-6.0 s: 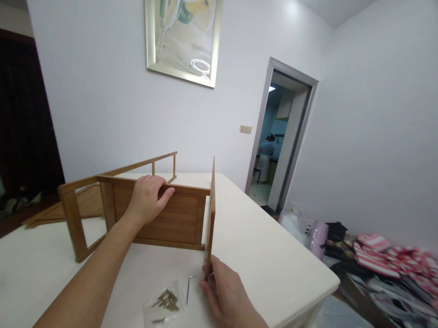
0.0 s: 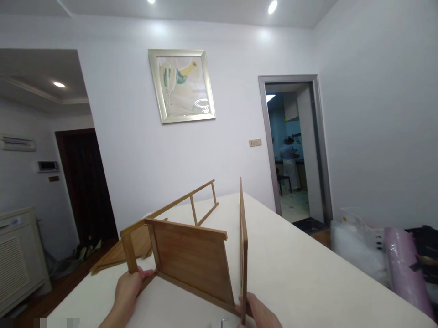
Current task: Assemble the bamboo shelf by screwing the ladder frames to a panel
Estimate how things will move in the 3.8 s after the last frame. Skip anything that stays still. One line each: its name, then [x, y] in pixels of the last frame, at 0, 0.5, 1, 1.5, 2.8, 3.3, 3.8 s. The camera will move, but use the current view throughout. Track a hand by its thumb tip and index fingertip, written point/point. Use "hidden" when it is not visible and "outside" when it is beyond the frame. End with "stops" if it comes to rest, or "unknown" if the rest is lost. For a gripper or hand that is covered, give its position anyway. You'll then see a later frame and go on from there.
bamboo ladder frame: hidden hidden [227, 238] [214, 237] [217, 239] [223, 242] [221, 238]
bamboo ladder frame: [174, 223] [187, 218] [185, 213] [178, 214] stops
bamboo shelf panel: [190, 261] [192, 256] [178, 250] [163, 252] stops
left hand: [146, 268]/[146, 271] [155, 258]/[154, 258] [150, 252]/[148, 249] [165, 264]/[169, 264] [150, 287]/[159, 293] [149, 291]/[156, 302] [157, 290]/[163, 305]

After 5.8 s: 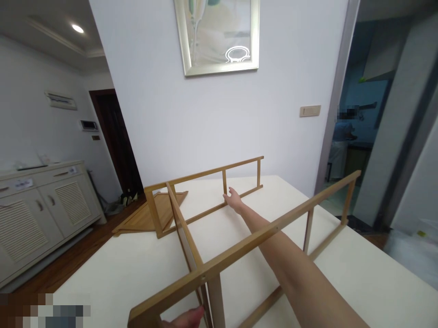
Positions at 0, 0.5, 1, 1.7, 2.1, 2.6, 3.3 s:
bamboo ladder frame: hidden hidden [306, 291] [309, 295] [307, 293] [300, 288] [300, 272]
bamboo ladder frame: [209, 192] [225, 191] [243, 190] stops
bamboo shelf panel: [186, 241] [196, 235] [205, 228] [199, 255] stops

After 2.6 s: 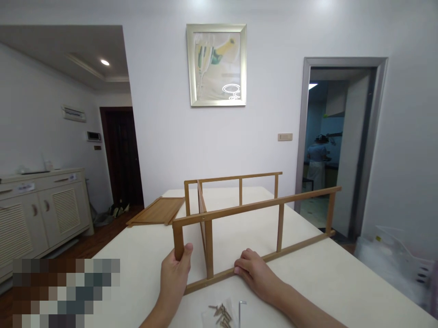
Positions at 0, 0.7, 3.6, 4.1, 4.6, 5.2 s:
bamboo ladder frame: [259, 233] [261, 231] [258, 230] [249, 233] stops
left hand: [193, 244]/[183, 264] [197, 216]/[204, 201] unknown
right hand: [235, 266]/[238, 275] [235, 265]/[237, 273] [236, 267]/[233, 265] [221, 305]/[211, 305] [222, 308]/[208, 315] [220, 313]/[209, 317]

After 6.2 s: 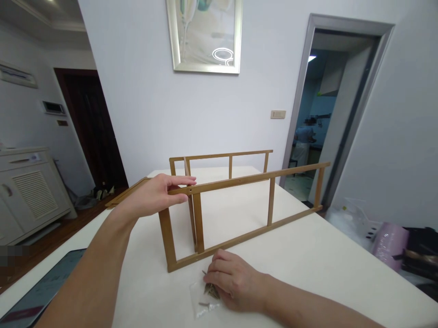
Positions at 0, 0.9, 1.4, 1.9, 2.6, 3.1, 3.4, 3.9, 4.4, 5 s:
bamboo ladder frame: [250, 207] [250, 204] [228, 192] [235, 190] [230, 197] [231, 198] [231, 199] [232, 199] [252, 207] [251, 205]
metal screw: hidden hidden hidden [191, 204] [187, 194] [187, 195] [187, 194] [187, 192] [193, 183] [192, 184]

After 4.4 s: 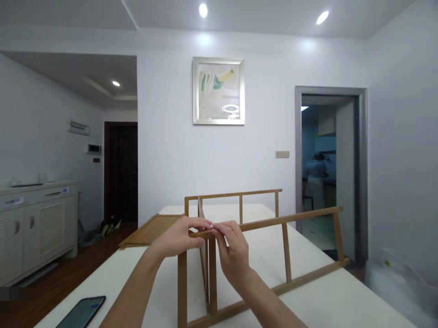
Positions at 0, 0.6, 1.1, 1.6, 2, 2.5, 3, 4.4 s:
right hand: [218, 230]/[210, 226] [221, 233]/[212, 231] [217, 237]/[211, 238] [216, 240]/[212, 240] [214, 240]/[212, 238] [213, 239]/[211, 236] [213, 238]/[207, 239] [212, 238]/[206, 239]

